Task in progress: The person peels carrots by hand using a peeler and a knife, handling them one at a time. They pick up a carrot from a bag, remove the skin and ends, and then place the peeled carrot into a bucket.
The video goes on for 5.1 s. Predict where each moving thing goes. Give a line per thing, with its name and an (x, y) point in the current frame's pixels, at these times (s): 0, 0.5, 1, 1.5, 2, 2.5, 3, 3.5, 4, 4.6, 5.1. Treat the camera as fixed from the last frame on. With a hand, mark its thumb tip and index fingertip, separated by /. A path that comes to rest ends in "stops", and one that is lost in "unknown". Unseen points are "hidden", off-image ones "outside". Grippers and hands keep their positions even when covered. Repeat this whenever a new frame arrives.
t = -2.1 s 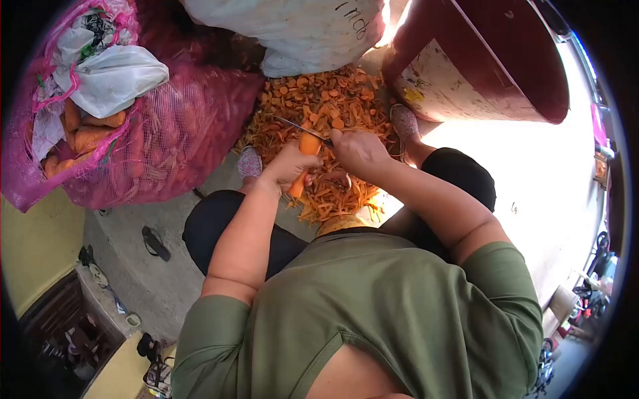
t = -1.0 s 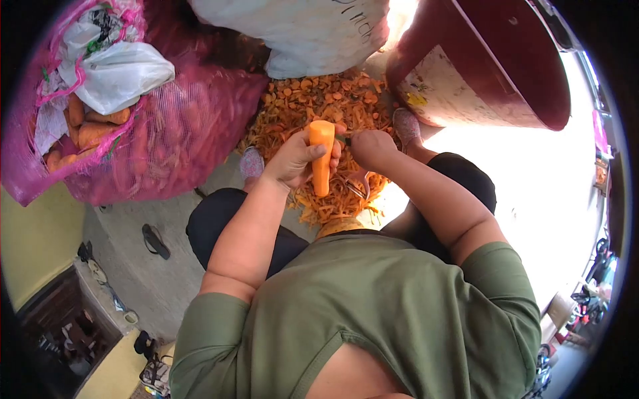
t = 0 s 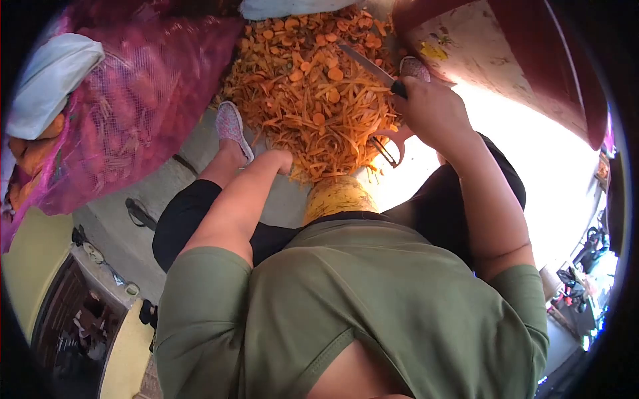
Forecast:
short thick carrot: hidden hidden (20, 145) hidden (263, 100) (292, 103) (307, 119) (314, 119) (312, 125) (317, 118) (320, 121)
black-handled knife: (379, 74) (386, 72) (377, 74) (356, 68) outside outside (305, 16) outside outside outside (342, 10)
pink Y-shaped peeler: (392, 142) (401, 139) (394, 141) (382, 138) (341, 92) (334, 67) (317, 132) (356, 82) (350, 89) (350, 98) (339, 124)
left hand: (278, 173)/(278, 169) (225, 66)/(222, 62) unknown
right hand: (399, 107)/(413, 99) (406, 98)/(419, 96) (401, 99)/(409, 97) (388, 94)/(394, 93) (371, 23)/(384, 27) (362, 20)/(370, 6) (336, 68)/(342, 52) (376, 29)/(380, 23) (372, 38)/(391, 36) (377, 50)/(385, 43) (352, 68)/(361, 48)

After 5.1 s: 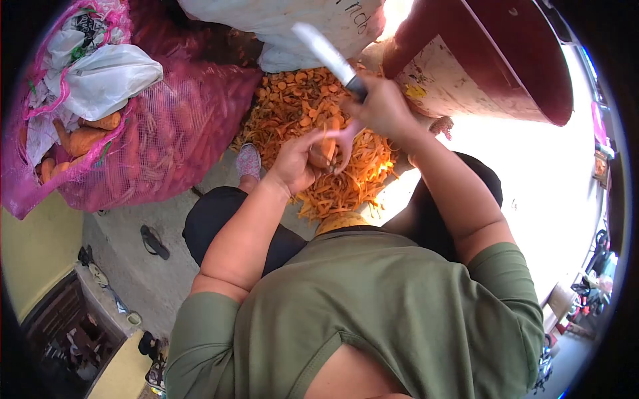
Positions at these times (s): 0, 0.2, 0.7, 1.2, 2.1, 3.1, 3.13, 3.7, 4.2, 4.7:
black-handled knife: (335, 64) (384, 39) (386, 36) (330, 69) (367, 36) (364, 42) (372, 40) (382, 35) (352, 47) (321, 73)
pink Y-shaped peeler: (337, 144) (366, 96) (361, 95) (333, 149) (357, 102) (356, 106) (363, 100) (361, 97) (345, 121) (330, 155)
right hand: (344, 103)/(350, 90) (383, 72)/(390, 71) (377, 77)/(384, 75) (341, 106)/(351, 96) (370, 77)/(376, 76) (367, 78)/(378, 74) (370, 76)/(381, 73) (376, 78)/(381, 73) (358, 84)/(362, 78) (334, 113)/(344, 108)

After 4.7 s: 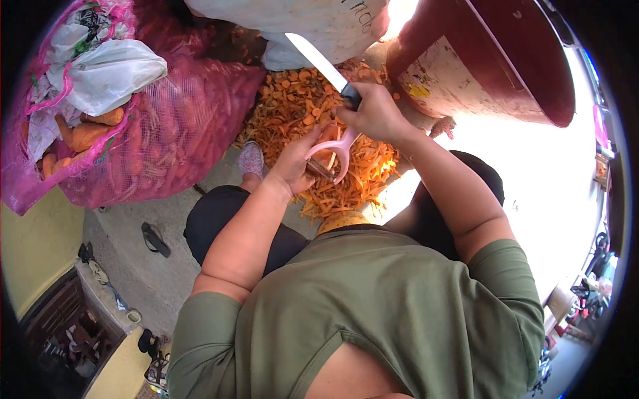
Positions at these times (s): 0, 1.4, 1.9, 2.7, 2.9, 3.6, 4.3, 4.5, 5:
black-handled knife: (327, 71) (349, 60) (352, 52) (351, 51) (351, 57) (377, 48) (359, 52) (369, 48) (345, 62)
pink Y-shaped peeler: (335, 153) (348, 127) (348, 122) (346, 121) (349, 123) (360, 101) (351, 115) (355, 106) (341, 131)
left hand: (318, 131)/(335, 130) (326, 134)/(342, 132) (320, 134)/(334, 132) (322, 131)/(338, 131) (321, 133)/(334, 131) (325, 134)/(337, 135) (330, 140)/(329, 140) (329, 138)/(329, 139) (312, 127)/(334, 141)
right hand: (339, 112)/(350, 106) (358, 93)/(363, 82) (356, 88)/(361, 81) (351, 96)/(355, 85) (360, 91)/(362, 81) (372, 83)/(382, 79) (367, 90)/(374, 86) (369, 85)/(378, 83) (355, 96)/(361, 90)

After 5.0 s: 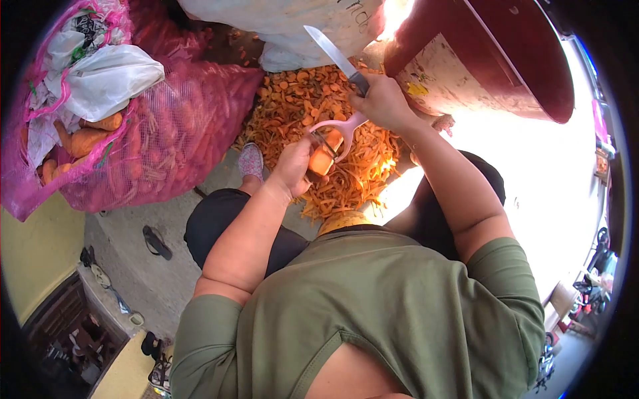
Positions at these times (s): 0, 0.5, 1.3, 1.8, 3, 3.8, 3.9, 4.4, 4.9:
short thick carrot: (323, 156) (330, 150) (303, 145) (308, 135) (316, 134) (311, 128) (310, 128) (322, 133) (316, 119)
black-handled knife: (341, 62) (383, 34) (326, 125) (325, 128) (320, 118) (325, 123) (323, 122) (323, 123) (345, 142)
pink Y-shaped peeler: (339, 132) (372, 92) (350, 160) (350, 164) (338, 165) (347, 177) (344, 174) (346, 182) (357, 182)
left hand: (309, 128)/(332, 141) (320, 131)/(334, 143) (314, 129)/(315, 136) (318, 136)/(307, 137) (331, 147)/(325, 136) (322, 140)/(305, 132) (321, 140)/(303, 131) (328, 148)/(314, 137) (335, 134)/(328, 120)
right hand: (353, 97)/(358, 90) (384, 65)/(390, 61) (345, 148)/(361, 133) (343, 160)/(358, 137) (340, 145)/(349, 130) (347, 145)/(354, 138) (348, 145)/(355, 137) (348, 148)/(353, 138) (353, 160)/(355, 151)

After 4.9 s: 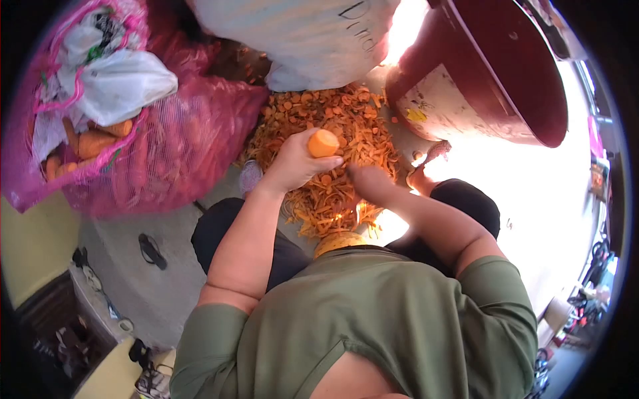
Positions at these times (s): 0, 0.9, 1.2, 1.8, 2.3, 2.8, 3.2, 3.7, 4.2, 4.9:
short thick carrot: (323, 145) (311, 141) (319, 150) (337, 213) (335, 215) (313, 189) (322, 179) (313, 172) (324, 180) (325, 181)
black-handled knife: (346, 167) (338, 155) (330, 154) (403, 164) (383, 148) (338, 200) (338, 202) (335, 185) (336, 181) (345, 188)
pink Y-shaped peeler: (356, 204) (339, 195) (344, 197) (382, 233) (374, 206) (349, 239) (359, 239) (342, 226) (349, 224) (361, 229)
left hand: (340, 160)/(333, 147) (327, 152)/(320, 141) (338, 161)/(330, 156) (350, 232)/(347, 214) (353, 229)/(345, 210) (328, 196)/(320, 183) (332, 188)/(321, 177) (325, 179)/(316, 168) (334, 193)/(329, 182) (340, 166)/(337, 171)
right hand: (353, 183)/(355, 175) (347, 172)/(359, 162) (344, 196)/(367, 171) (405, 198)/(419, 191) (385, 181)/(406, 175) (346, 234)/(364, 212) (347, 213)/(352, 206) (337, 219)/(360, 197) (345, 214)/(360, 194) (355, 201)/(360, 196)

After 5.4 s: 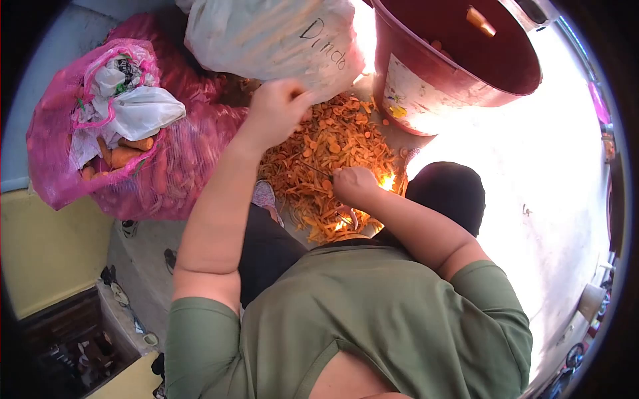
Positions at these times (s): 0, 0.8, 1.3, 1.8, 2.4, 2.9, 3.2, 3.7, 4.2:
long carrot: (138, 143) (144, 142) (142, 135) (146, 145) (279, 169) (271, 136) (286, 143) (300, 166) (293, 159)
black-handled knife: (319, 171) (322, 175) (325, 172) (321, 147) (303, 106) (307, 122) (309, 97) (289, 111) (327, 76)
pink Y-shaped peeler: (347, 214) (342, 209) (342, 210) (335, 188) (308, 163) (315, 167) (310, 142) (304, 168) (322, 125)
left hand: (311, 99)/(310, 97) (138, 139)/(129, 140) (146, 141)/(139, 136) (126, 164)/(128, 163) (259, 141)/(283, 143) (241, 130)/(250, 128) (274, 143)/(281, 136) (290, 145)/(304, 146) (284, 148)/(298, 149)
right hand: (341, 189)/(344, 185) (334, 185)/(338, 187) (338, 190)/(340, 188) (339, 168)/(344, 162) (313, 134)/(323, 130) (312, 141)/(328, 147) (308, 114)/(311, 121) (303, 135)/(311, 132) (327, 105)/(337, 104)

